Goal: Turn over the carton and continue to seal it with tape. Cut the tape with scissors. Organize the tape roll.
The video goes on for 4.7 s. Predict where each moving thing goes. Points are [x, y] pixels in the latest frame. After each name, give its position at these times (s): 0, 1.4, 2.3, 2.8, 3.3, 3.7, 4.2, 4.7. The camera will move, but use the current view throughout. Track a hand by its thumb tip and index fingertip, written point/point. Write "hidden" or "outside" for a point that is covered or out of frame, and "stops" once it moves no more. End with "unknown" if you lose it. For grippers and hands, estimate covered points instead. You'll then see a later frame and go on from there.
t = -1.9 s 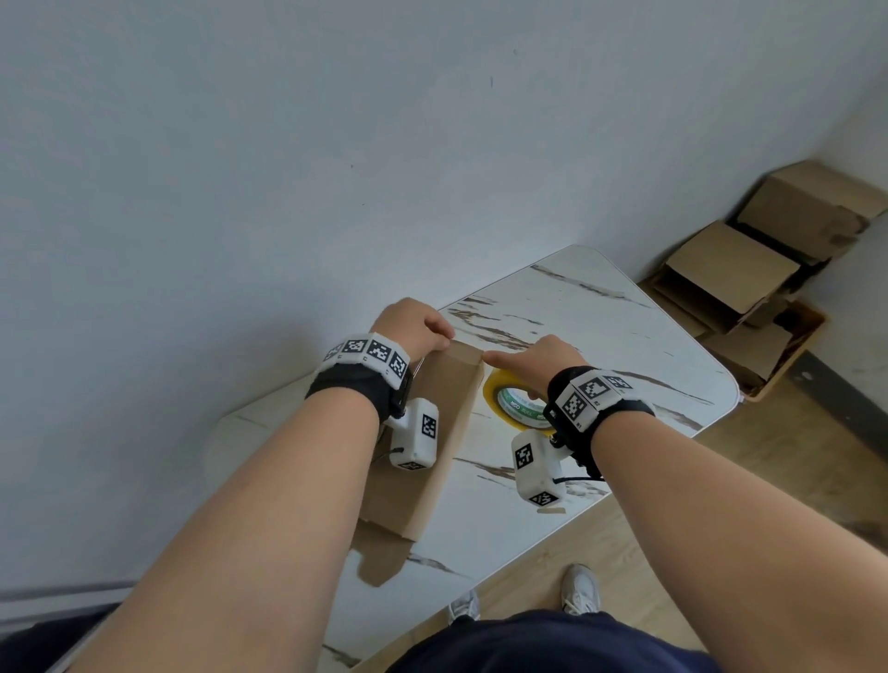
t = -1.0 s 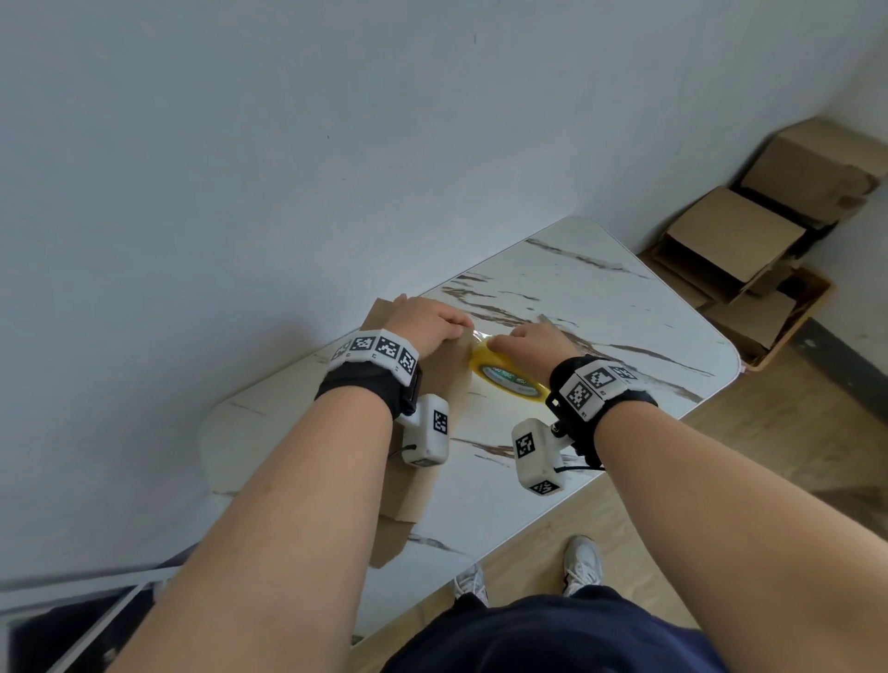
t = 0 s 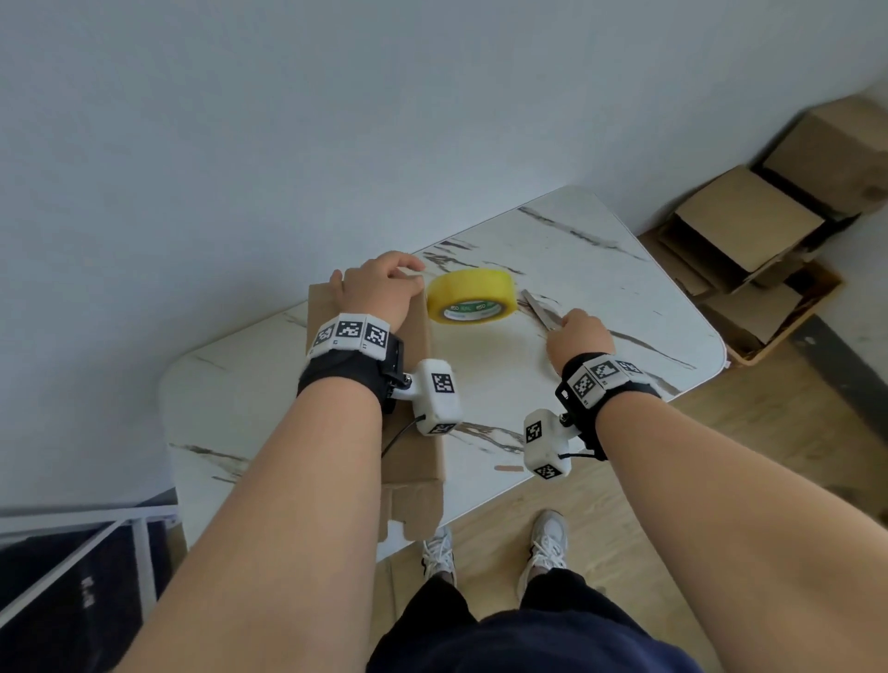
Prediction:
brown cardboard carton: [388, 409] [417, 442] [398, 414] [411, 403] stops
yellow tape roll: [472, 296] [453, 287] [453, 283] [459, 282] [438, 265] [446, 255] [448, 250] [466, 245]
black-handled scissors: [544, 319] [482, 349] [457, 329] [467, 331] [485, 348] [544, 342] [524, 341] [532, 320]
left hand: [415, 274]/[423, 271] [397, 279]/[394, 276] [396, 272]/[423, 247] [453, 290]/[439, 275] [435, 265]/[413, 247] [452, 255]/[426, 237] [451, 247]/[438, 238] [459, 248]/[443, 221]
right hand: [564, 334]/[565, 328] [453, 343]/[486, 387] [424, 317]/[458, 360] [429, 320]/[468, 357] [462, 364]/[502, 381] [526, 369]/[562, 368] [521, 365]/[540, 378] [547, 345]/[543, 351]

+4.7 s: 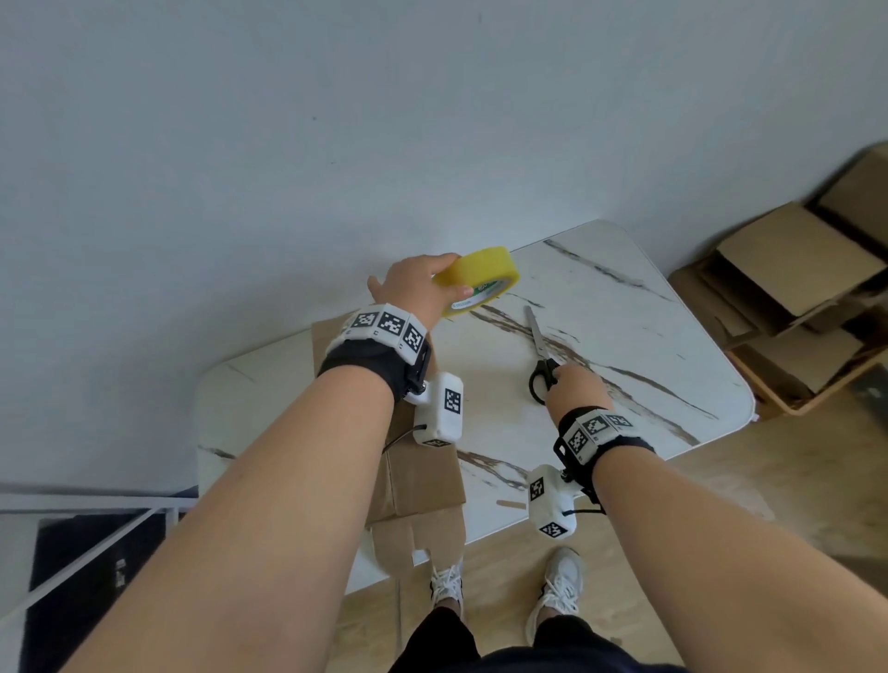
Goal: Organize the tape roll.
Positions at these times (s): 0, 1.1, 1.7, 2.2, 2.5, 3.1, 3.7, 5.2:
yellow tape roll: [479, 280] [556, 295] [562, 297] [560, 295] [554, 299] [534, 300] [557, 309] [559, 305]
black-handled scissors: [541, 357] [574, 392] stops
left hand: [470, 283]/[458, 255] [530, 288]/[521, 271] [532, 280]/[523, 267] [539, 290]/[520, 262] [537, 293]/[528, 267] [497, 275]/[513, 248] [531, 269]/[558, 235] [534, 263]/[560, 230]
right hand: [558, 382]/[555, 386] [564, 322]/[581, 294] [565, 326]/[575, 303] [563, 338]/[575, 307] [553, 347]/[565, 315] [545, 356]/[541, 318] [571, 304]/[566, 304] [576, 320]/[574, 310]

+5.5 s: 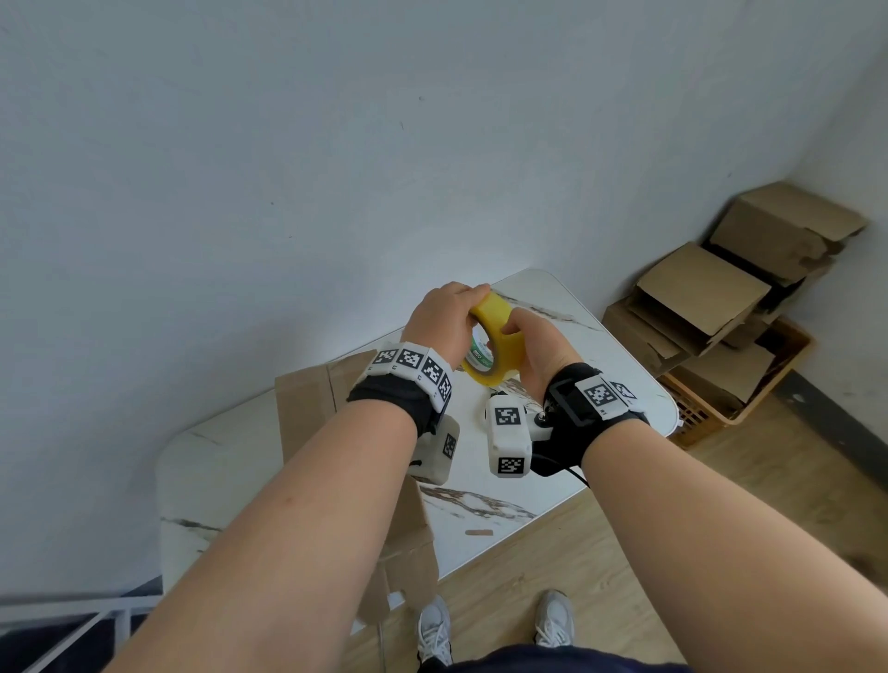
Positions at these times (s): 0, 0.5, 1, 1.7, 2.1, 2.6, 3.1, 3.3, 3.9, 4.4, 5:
yellow tape roll: [491, 340] [491, 339] [488, 332] [491, 322] [483, 326] [481, 326] [493, 335] [492, 333] [493, 314] [500, 334] [499, 333]
left hand: [466, 309]/[484, 280] [465, 305]/[481, 277] [457, 309]/[485, 276] [483, 298]/[471, 278] [466, 296]/[457, 280] [458, 284]/[459, 281] [481, 296]/[476, 287] [480, 296]/[474, 286] [484, 292]/[479, 290] [498, 314]/[506, 300] [488, 315]/[507, 304]
right hand: [498, 331]/[499, 334] [499, 333]/[496, 334] [501, 346]/[497, 338] [495, 293]/[486, 309] [489, 336]/[478, 323] [488, 336]/[478, 319] [498, 321]/[489, 320] [501, 333]/[487, 319] [502, 334]/[493, 315] [527, 281]/[511, 301] [531, 289]/[538, 321]

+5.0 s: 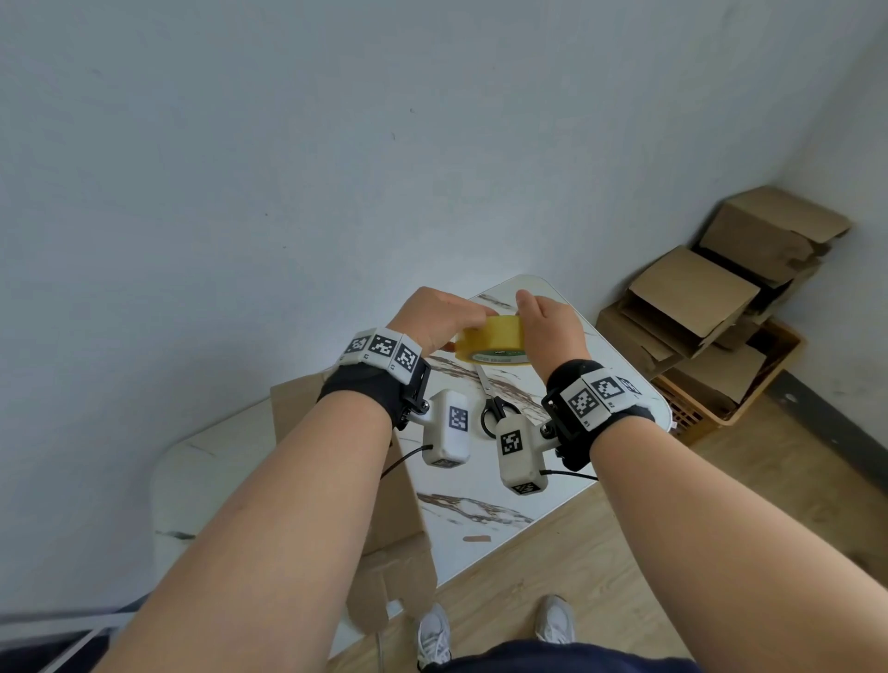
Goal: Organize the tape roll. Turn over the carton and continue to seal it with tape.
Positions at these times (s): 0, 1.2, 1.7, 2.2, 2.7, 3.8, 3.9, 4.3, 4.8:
brown cardboard carton: [337, 465] [337, 465] [337, 465] [337, 465] [355, 483] [355, 472] [353, 471] [348, 470] [347, 464]
yellow tape roll: [493, 340] [494, 354] [493, 360] [489, 361] [451, 395] [362, 430] stops
left hand: [481, 322]/[500, 311] [478, 337]/[495, 327] [459, 349]/[487, 335] [361, 343]/[390, 323] [349, 389]/[370, 372] [351, 388]/[355, 365] [352, 389]/[356, 366] [352, 394]/[357, 369] [296, 384]/[303, 381]
right hand: [524, 296]/[530, 327] [525, 306]/[530, 337] [519, 311]/[523, 342] [513, 315]/[500, 334] [473, 409]/[469, 407] [377, 376]/[373, 382] [378, 377]/[369, 384] [375, 378]/[366, 375] [405, 386]/[407, 398]

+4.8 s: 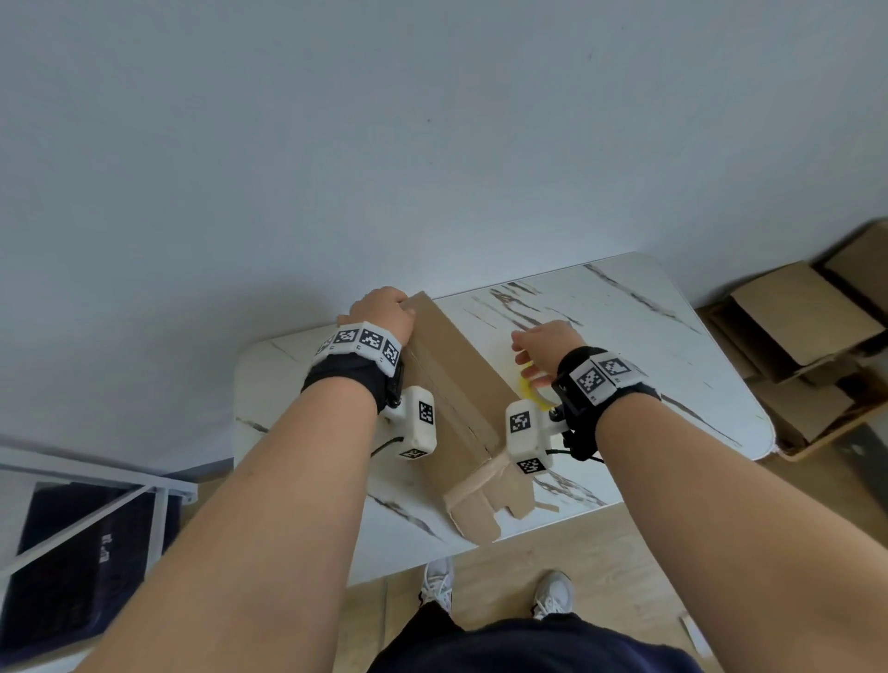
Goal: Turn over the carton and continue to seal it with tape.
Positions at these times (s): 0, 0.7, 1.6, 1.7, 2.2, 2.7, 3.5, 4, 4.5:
brown cardboard carton: [451, 402] [374, 355] [397, 357] [396, 359] [382, 356] stops
yellow tape roll: [536, 389] [536, 389] [561, 380] [563, 380] [557, 332] [568, 311] [577, 307] [585, 304] [579, 347]
left hand: [407, 310]/[410, 309] [405, 317]/[402, 282] [435, 319]/[409, 289] [437, 316]/[408, 289] [481, 294]/[486, 277] [531, 287]/[539, 259] [523, 254]/[524, 264] [517, 246]/[528, 257] [556, 270]/[565, 277]
right hand: [515, 339]/[514, 352] [453, 318]/[459, 324] [555, 408]/[548, 411] [557, 404]/[547, 408] [569, 342]/[552, 320] [569, 322]/[549, 301] [569, 323]/[549, 295] [586, 334]/[566, 310] [572, 326]/[566, 286]

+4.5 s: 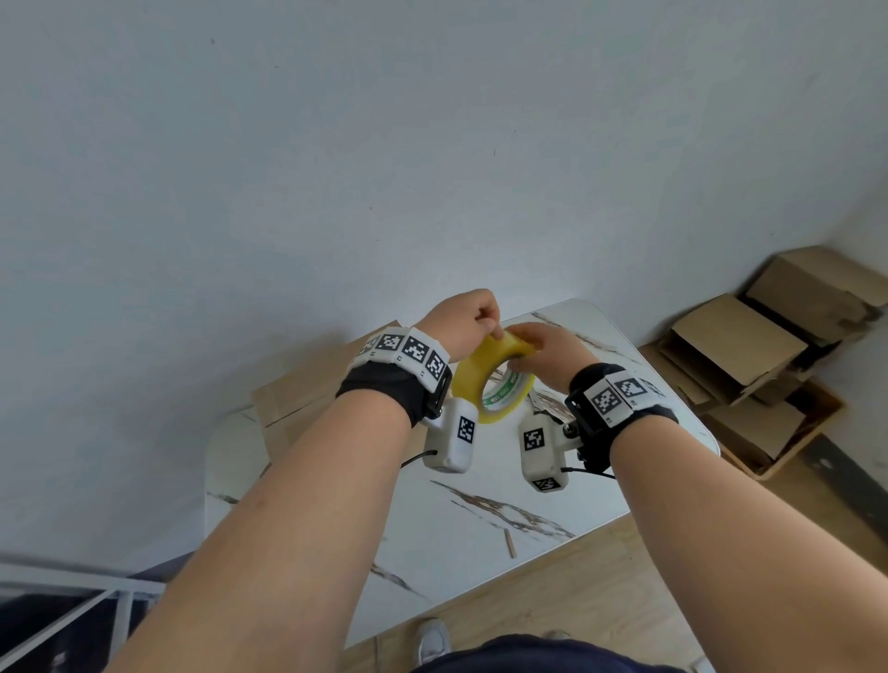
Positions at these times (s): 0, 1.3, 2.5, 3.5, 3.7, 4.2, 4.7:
brown cardboard carton: [340, 407] [340, 407] [380, 431] [382, 443] [382, 443] [382, 443] [389, 427]
yellow tape roll: [495, 377] [512, 407] [506, 425] [498, 388] [516, 407] [524, 419] [490, 413]
left hand: [487, 319]/[495, 324] [470, 322]/[465, 310] [432, 393]/[408, 368] [421, 323]/[417, 340] [412, 322]/[407, 338] [393, 318]/[395, 342] [381, 328]/[383, 344]
right hand: [511, 366]/[503, 332] [499, 357]/[494, 356] [486, 377]/[489, 390] [488, 341]/[499, 364] [477, 360]/[506, 383] [489, 381]/[516, 389] [479, 400]/[491, 406]

